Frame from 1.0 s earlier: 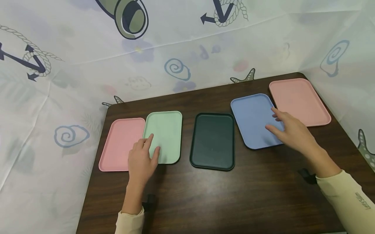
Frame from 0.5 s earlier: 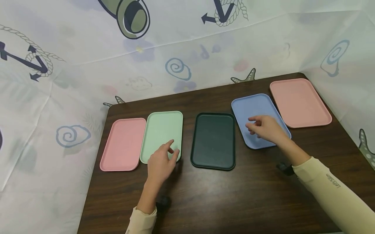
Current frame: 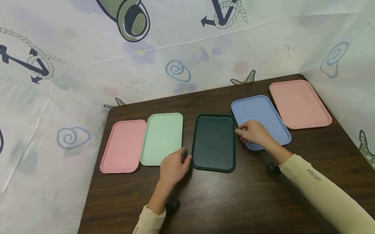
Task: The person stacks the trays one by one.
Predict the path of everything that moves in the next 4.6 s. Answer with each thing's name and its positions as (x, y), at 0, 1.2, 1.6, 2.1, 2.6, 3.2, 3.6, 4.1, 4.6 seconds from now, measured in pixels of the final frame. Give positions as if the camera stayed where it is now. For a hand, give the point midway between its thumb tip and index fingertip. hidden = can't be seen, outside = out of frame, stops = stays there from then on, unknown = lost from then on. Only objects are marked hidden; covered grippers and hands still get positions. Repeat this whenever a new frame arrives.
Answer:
dark green tray: (214, 142) (214, 142) (214, 142) (211, 133) (210, 126) stops
left hand: (184, 152) (188, 156) (188, 157) (186, 151) (188, 144) stops
right hand: (232, 131) (229, 136) (228, 131) (224, 121) (221, 113) stops

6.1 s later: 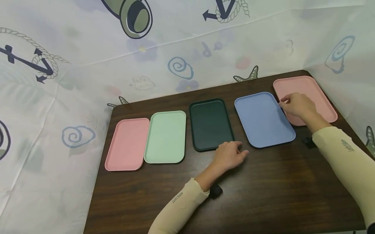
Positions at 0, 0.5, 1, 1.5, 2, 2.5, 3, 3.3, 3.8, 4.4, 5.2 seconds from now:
blue tray: (264, 120) (264, 120) (264, 117) (264, 117) (264, 117) (265, 118) (262, 116) (257, 116) (240, 114) (221, 119) (212, 117)
left hand: (240, 146) (248, 144) (249, 140) (249, 138) (248, 136) (246, 138) (239, 135) (233, 135) (217, 133) (199, 139) (190, 136)
right hand: (275, 101) (273, 102) (272, 101) (273, 103) (273, 102) (276, 104) (276, 103) (270, 102) (253, 102) (232, 106) (223, 107)

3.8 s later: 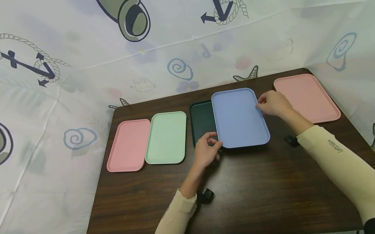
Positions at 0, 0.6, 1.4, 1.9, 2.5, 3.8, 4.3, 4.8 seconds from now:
blue tray: (240, 118) (221, 121) (212, 119) stops
left hand: (215, 138) (198, 143) (189, 139) (188, 138) (188, 139) (183, 138) (157, 145) (141, 156)
right hand: (253, 105) (232, 109) (223, 110) (222, 110) (222, 110) (223, 104) (208, 102) (183, 114)

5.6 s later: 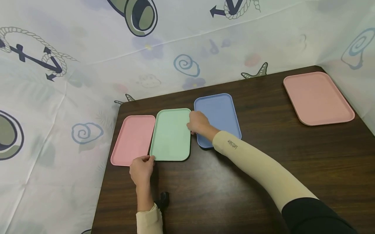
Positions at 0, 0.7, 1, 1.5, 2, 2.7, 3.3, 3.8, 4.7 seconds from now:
mint green tray: (171, 134) (171, 134) (171, 134) (171, 134) (171, 132) (182, 126) (203, 121) (218, 117) (217, 118)
left hand: (147, 156) (147, 156) (147, 157) (147, 158) (148, 158) (161, 153) (182, 149) (196, 143) (195, 143)
right hand: (186, 125) (185, 128) (185, 129) (185, 129) (187, 126) (196, 113) (215, 107) (230, 105) (229, 107)

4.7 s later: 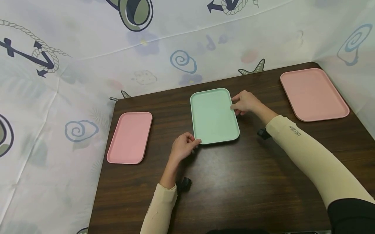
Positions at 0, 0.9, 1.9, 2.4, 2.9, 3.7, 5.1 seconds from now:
left hand: (192, 141) (192, 141) (193, 140) (181, 145) (136, 153) (103, 162) (117, 166)
right hand: (226, 104) (226, 104) (226, 104) (225, 98) (181, 113) (148, 149) (152, 149)

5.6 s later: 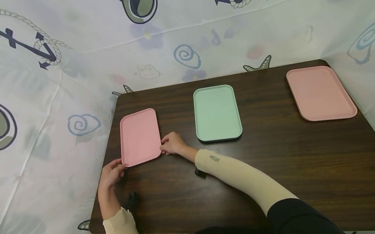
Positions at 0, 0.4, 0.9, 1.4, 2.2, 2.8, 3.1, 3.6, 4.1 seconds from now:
pink tray: (141, 137) (141, 135) (143, 127) (155, 115) (196, 107) (217, 110) stops
left hand: (121, 162) (123, 161) (124, 153) (135, 143) (171, 135) (191, 135) (195, 136) stops
right hand: (156, 146) (157, 143) (161, 135) (175, 127) (217, 121) (237, 125) stops

